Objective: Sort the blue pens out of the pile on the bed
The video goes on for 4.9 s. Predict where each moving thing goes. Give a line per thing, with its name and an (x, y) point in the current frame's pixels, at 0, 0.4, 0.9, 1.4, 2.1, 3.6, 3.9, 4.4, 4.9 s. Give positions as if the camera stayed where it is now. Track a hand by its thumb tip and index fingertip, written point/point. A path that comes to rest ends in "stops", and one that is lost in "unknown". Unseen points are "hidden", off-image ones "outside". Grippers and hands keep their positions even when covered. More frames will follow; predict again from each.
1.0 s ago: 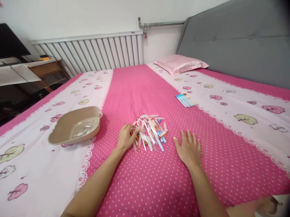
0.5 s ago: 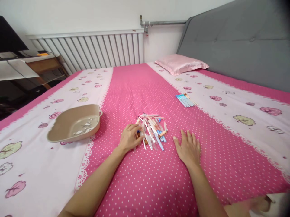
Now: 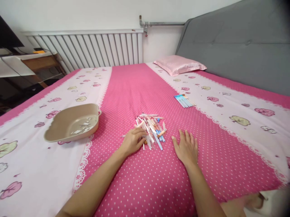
peach pen: hidden (138, 124) (127, 114) (127, 115) (133, 121) hidden hidden hidden hidden
left hand: (146, 138)/(149, 135) (143, 135)/(146, 132) (135, 129)/(135, 126) (129, 122)/(127, 118) (135, 120)/(134, 125) (135, 129)/(138, 130) (134, 131)/(142, 130) (136, 132)/(141, 133) (138, 129)/(141, 131)

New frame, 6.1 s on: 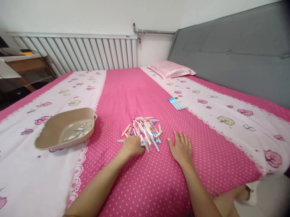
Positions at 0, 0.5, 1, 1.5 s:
light blue pen barrel: (143, 145) (140, 140) (150, 148) (169, 144)
left hand: (142, 148)/(139, 147) (143, 142)/(137, 147) (147, 148)/(148, 150) (141, 134)/(135, 139)
right hand: (170, 139)/(176, 132) (176, 139)/(180, 133) (154, 149)/(151, 145) (172, 146)/(172, 144)

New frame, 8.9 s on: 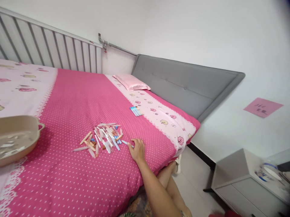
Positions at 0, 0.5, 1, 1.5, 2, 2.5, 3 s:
thin white pen refill: hidden hidden hidden (85, 154) (88, 158) (92, 158) (96, 157)
right hand: (130, 143)/(131, 141) (130, 143)/(132, 140) (130, 145)/(131, 143) (130, 147)/(132, 144) (130, 146)/(133, 142) (103, 158)/(101, 151) (105, 157)/(102, 154)

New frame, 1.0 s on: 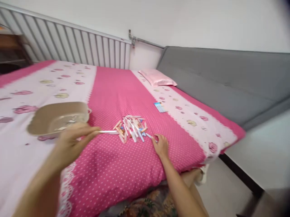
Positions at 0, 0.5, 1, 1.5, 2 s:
thin white pen refill: hidden (119, 135) (123, 139) (125, 139) (129, 139)
right hand: (152, 137)/(153, 135) (152, 138)/(154, 136) (153, 138)/(155, 134) (134, 142)/(132, 135) (135, 141)/(133, 138)

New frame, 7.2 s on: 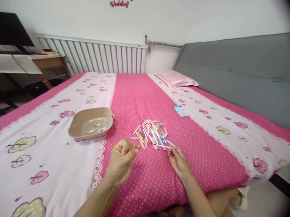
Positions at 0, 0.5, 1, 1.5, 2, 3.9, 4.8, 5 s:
thin white pen refill: (162, 146) (162, 146) (162, 146) (162, 146) (164, 144) hidden (175, 134) (176, 134)
left hand: (139, 149)/(122, 156) (141, 151)/(122, 159) (141, 149)/(122, 159) (128, 149)/(122, 155) (102, 172)/(96, 159) unknown

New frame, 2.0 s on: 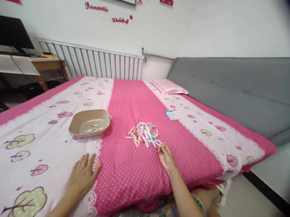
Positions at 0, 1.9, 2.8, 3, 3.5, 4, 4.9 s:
thin white pen refill: (155, 142) hidden (165, 134) stops

